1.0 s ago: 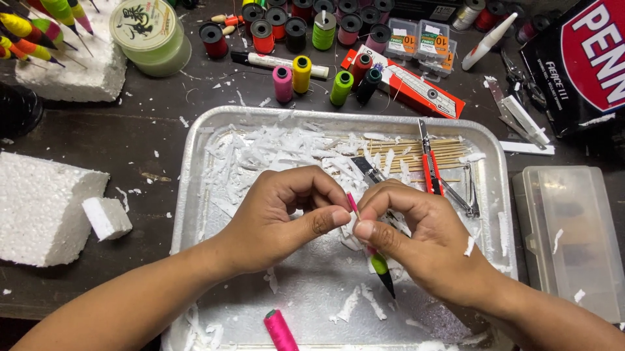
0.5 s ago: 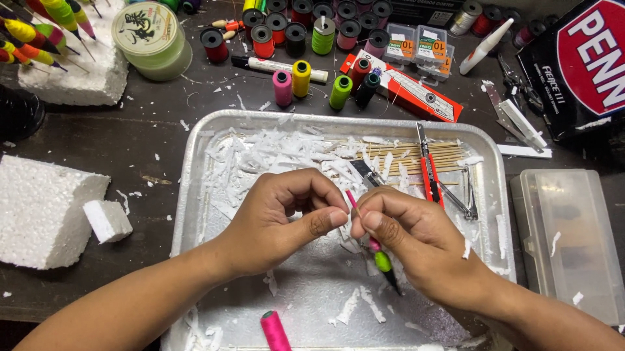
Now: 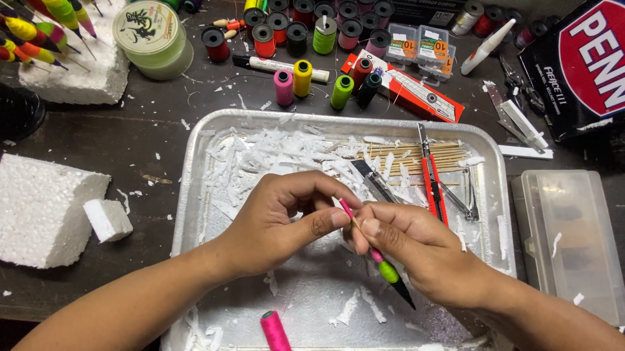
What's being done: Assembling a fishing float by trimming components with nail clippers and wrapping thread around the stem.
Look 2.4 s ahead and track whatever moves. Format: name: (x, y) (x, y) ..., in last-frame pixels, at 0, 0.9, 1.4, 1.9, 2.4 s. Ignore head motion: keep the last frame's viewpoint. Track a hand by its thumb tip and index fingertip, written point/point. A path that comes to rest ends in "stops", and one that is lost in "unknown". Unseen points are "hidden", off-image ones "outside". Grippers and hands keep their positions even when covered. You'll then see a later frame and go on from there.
left hand: (346, 216)/(356, 204) (344, 214)/(355, 202) (343, 212)/(353, 207) (345, 212)/(349, 211) (346, 211)/(341, 212)
right hand: (365, 223)/(360, 256) (361, 219)/(354, 239) (365, 218)/(354, 245) (363, 220)/(355, 249) (358, 222)/(365, 230)

